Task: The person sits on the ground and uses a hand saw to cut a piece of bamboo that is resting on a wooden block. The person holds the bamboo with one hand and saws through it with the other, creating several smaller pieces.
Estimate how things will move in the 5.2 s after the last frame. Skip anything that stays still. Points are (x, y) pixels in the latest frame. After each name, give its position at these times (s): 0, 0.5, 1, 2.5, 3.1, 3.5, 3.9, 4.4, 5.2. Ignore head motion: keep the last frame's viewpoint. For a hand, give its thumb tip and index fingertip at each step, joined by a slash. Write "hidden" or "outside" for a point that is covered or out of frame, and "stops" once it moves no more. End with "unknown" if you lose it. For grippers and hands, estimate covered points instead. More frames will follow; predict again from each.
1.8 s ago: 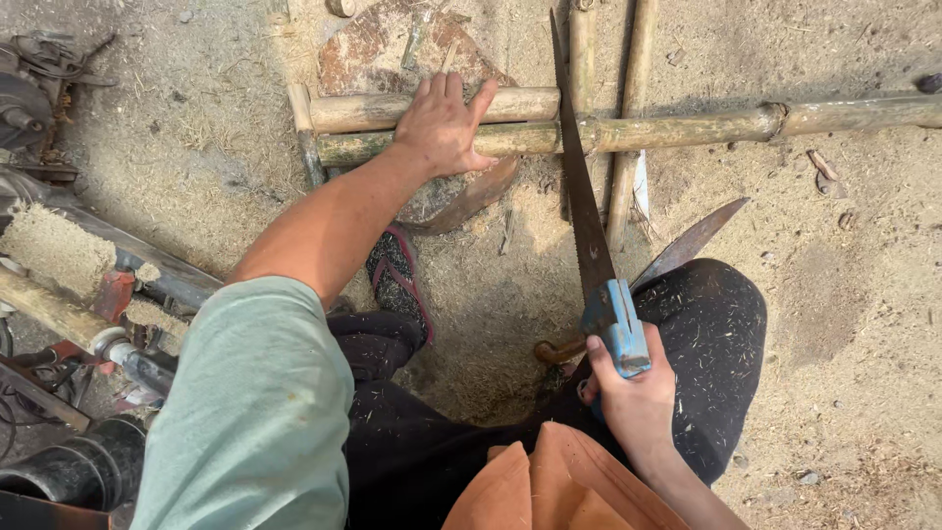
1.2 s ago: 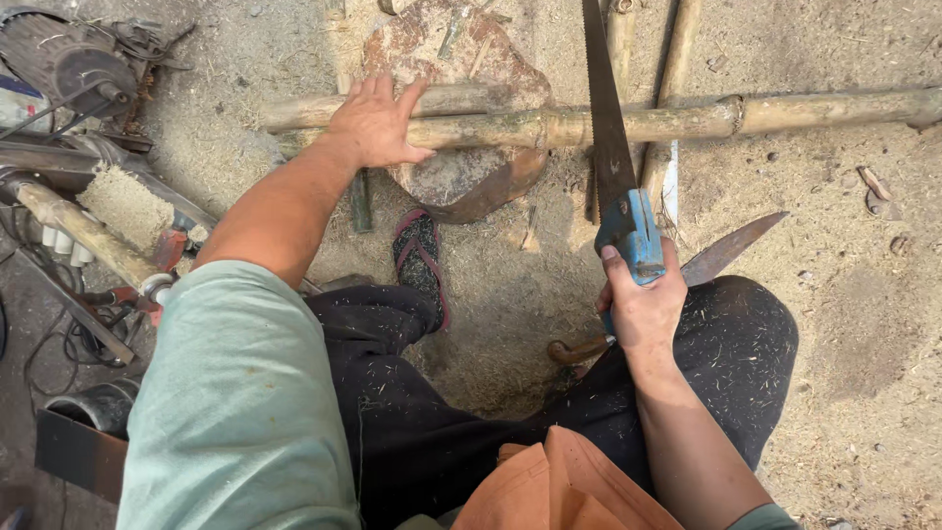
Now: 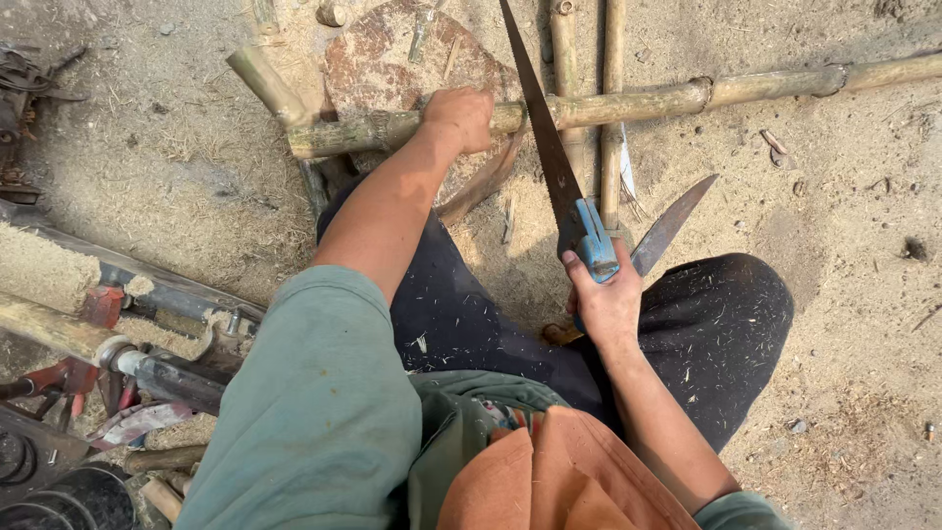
hand saw with blue handle: (559, 169) (569, 223) (574, 235) (578, 263) (581, 257) (574, 234) (553, 162) (557, 172) (558, 179)
long bamboo pole: (633, 105) (631, 99) (635, 104) (629, 91) (628, 83) (633, 88) (635, 87) (633, 86) (622, 94)
left hand: (467, 138)/(472, 118) (478, 133)/(480, 130) (472, 139)/(480, 126) (472, 132)/(476, 131) (462, 129)/(477, 109) (466, 132)/(471, 134) (473, 134)/(475, 136) (476, 133)/(473, 138) (472, 133)/(468, 138)
right hand: (565, 255)/(582, 257) (575, 318)/(589, 317) (582, 327)/(593, 319) (586, 361)/(599, 347) (595, 353)/(606, 352) (584, 326)/(596, 324) (567, 270)/(581, 266) (573, 282)/(586, 280) (579, 285)/(594, 291)

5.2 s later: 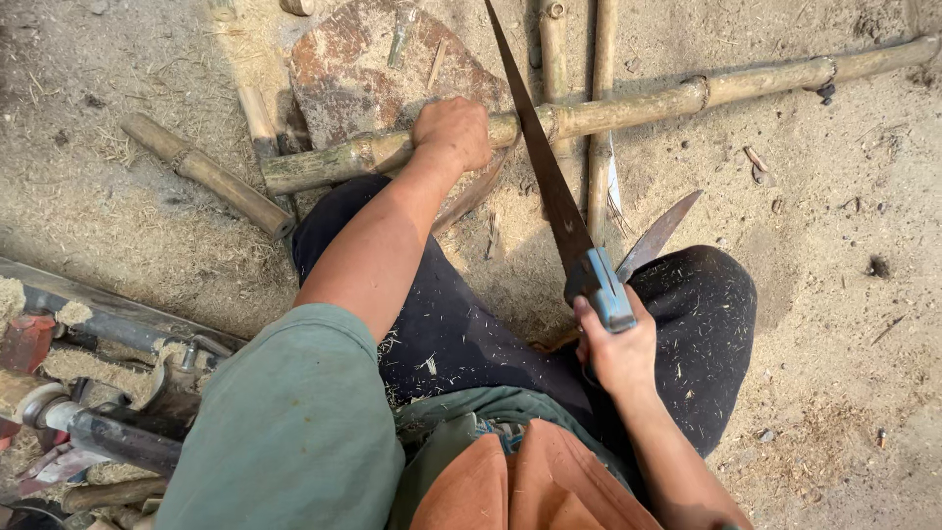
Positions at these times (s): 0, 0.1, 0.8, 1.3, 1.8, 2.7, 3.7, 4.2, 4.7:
hand saw with blue handle: (558, 199) (547, 162) (571, 252) (564, 220) (557, 185) (542, 152) (548, 193) (554, 208) (561, 223)
long bamboo pole: (618, 112) (621, 105) (624, 107) (620, 100) (627, 88) (630, 104) (623, 106) stops
right hand: (580, 308)/(593, 313) (564, 265)/(578, 268) (588, 352)/(598, 349) (583, 322)/(594, 312) (578, 291)/(591, 292) (560, 253)/(575, 253) (565, 286)/(576, 288) (575, 308)/(587, 310) (579, 327)/(588, 319)

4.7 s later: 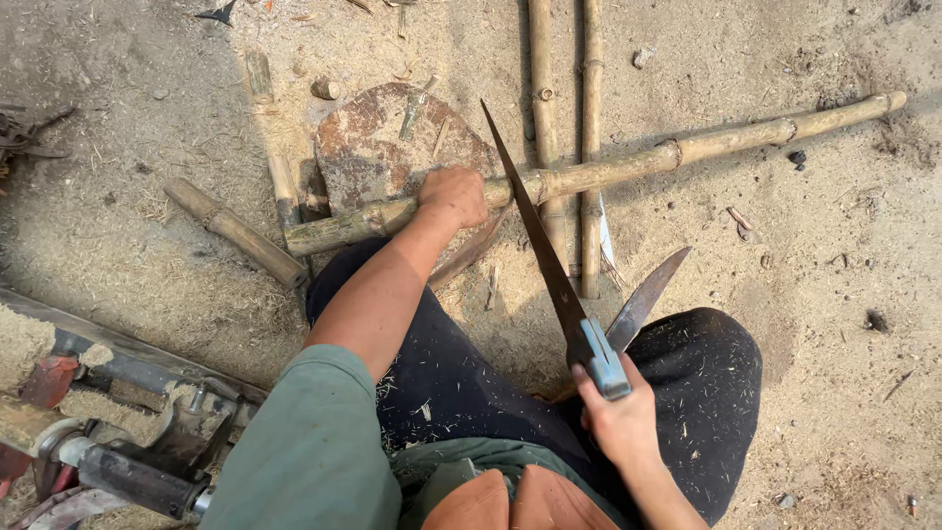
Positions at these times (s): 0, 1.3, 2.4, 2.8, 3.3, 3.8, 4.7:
hand saw with blue handle: (556, 280) (541, 255) (551, 293) (523, 227) (519, 210) (520, 223) (586, 342)
long bamboo pole: (608, 171) (600, 166) (593, 167) (589, 175) (588, 166) (592, 168) (608, 168)
left hand: (463, 206)/(461, 213) (459, 214)/(457, 215) (457, 211)/(455, 213) (456, 218)/(455, 221) (451, 213)/(452, 215) (461, 219)/(449, 219) (475, 223)/(464, 214)
right hand: (577, 379)/(587, 372) (565, 357)/(578, 351) (576, 380)/(588, 376) (544, 307)/(557, 307) (534, 290)/(546, 292) (544, 302)/(559, 296) (600, 434)/(610, 418)

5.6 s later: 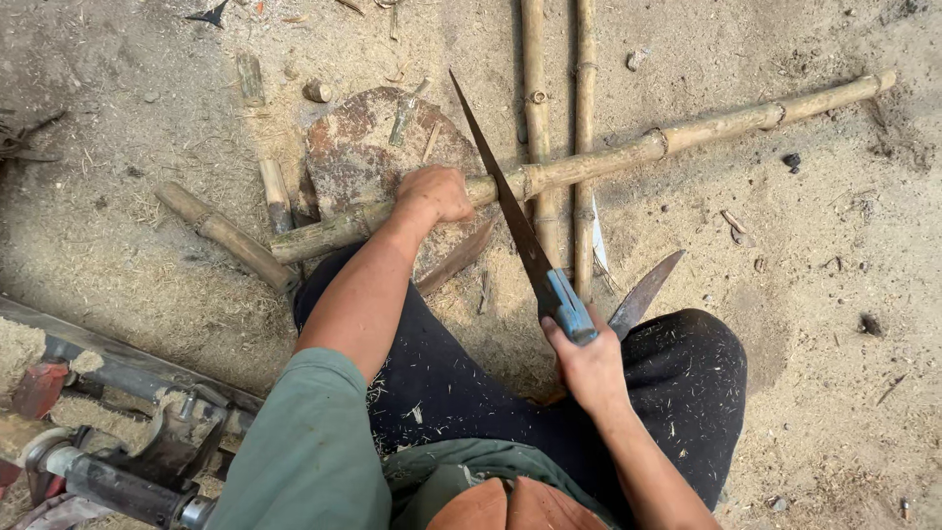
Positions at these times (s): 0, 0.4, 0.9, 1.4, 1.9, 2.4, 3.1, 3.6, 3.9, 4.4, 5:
hand saw with blue handle: (525, 238) (515, 209) (542, 270) (569, 327) (567, 361) (566, 353) (532, 233) (535, 250) (571, 349) (561, 321) (540, 249)
long bamboo pole: (596, 163) (595, 176) (600, 171) (598, 166) (599, 182) (598, 174) (596, 173) (598, 184) (595, 187) (597, 187) (601, 173)
right hand: (548, 326)/(561, 331) (537, 287)/(548, 293) (564, 365)/(576, 363) (588, 434)/(599, 436) (588, 448)/(599, 443) (580, 443)/(593, 429) (555, 321)/(565, 325) (552, 329)/(564, 333) (595, 449)/(600, 433) (582, 425)/(588, 405) (558, 337)/(570, 343)

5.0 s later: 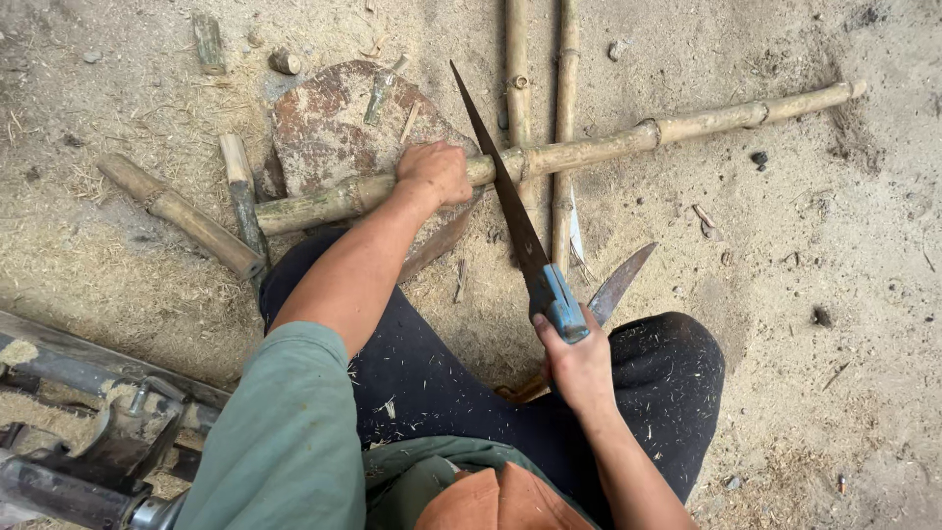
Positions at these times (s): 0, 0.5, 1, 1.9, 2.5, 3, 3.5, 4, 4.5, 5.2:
hand saw with blue handle: (521, 228) (510, 217) (513, 189) (518, 233) (508, 199) (508, 200) (510, 218) (516, 241) (528, 273) (505, 180)
left hand: (443, 185)/(440, 189) (440, 169)/(443, 153) (445, 175)/(442, 166) (444, 181)/(444, 159) (437, 178)/(439, 164) (437, 179)/(443, 161) (436, 181)/(441, 150) (435, 182)/(442, 159) (431, 185)/(442, 151) (449, 182)/(451, 141)
right hand: (537, 318)/(547, 324) (521, 307)/(534, 303) (534, 282)/(545, 286) (535, 317)/(547, 321) (526, 283)/(540, 282) (521, 279)/(535, 279) (526, 306)/(538, 300) (533, 326)/(546, 323) (550, 373)/(560, 368) (519, 266)/(532, 262)

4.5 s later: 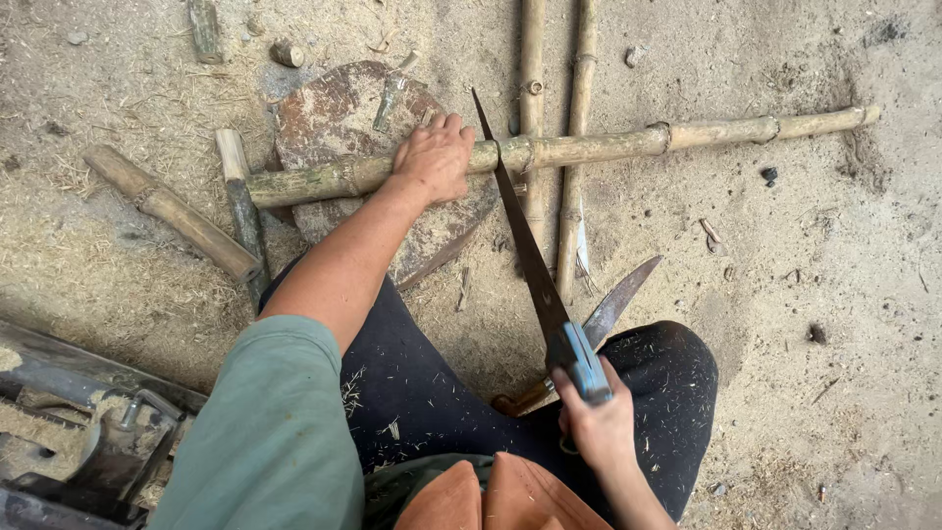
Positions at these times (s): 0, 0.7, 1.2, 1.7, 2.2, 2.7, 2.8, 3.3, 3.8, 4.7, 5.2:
hand saw with blue handle: (537, 272) (516, 177) (516, 172) (520, 218) (750, 235) (766, 241) (771, 242) (592, 219) (568, 211) (551, 197) (539, 202)
long bamboo pole: (589, 147) (607, 134) (614, 132) (745, 127) (745, 127) (749, 116) (763, 122) (652, 186) (579, 196) (514, 183) (552, 184)
short greenish bamboo piece: hidden hidden hidden (380, 149) (526, 66) (546, 78) (541, 68) (299, 169) (318, 152) (358, 128) (342, 138)
left hand: (441, 179)/(453, 144) (459, 177)/(462, 134) (459, 171)/(465, 128) (421, 169)/(419, 134) (588, 96)/(609, 17) (559, 129)/(597, 72) (553, 115)/(607, 58) (351, 230)/(347, 129) (390, 213)/(346, 120) (416, 146)/(399, 95) (409, 147)/(388, 108)
right hand: (556, 374)/(566, 369) (529, 265)/(541, 262) (523, 258)/(534, 253) (523, 302)/(538, 297) (704, 314)/(682, 324) (718, 340)/(695, 350) (722, 338)/(702, 347) (600, 315)/(605, 314) (579, 299)/(594, 302) (560, 288)/(581, 292) (545, 293)/(560, 292)

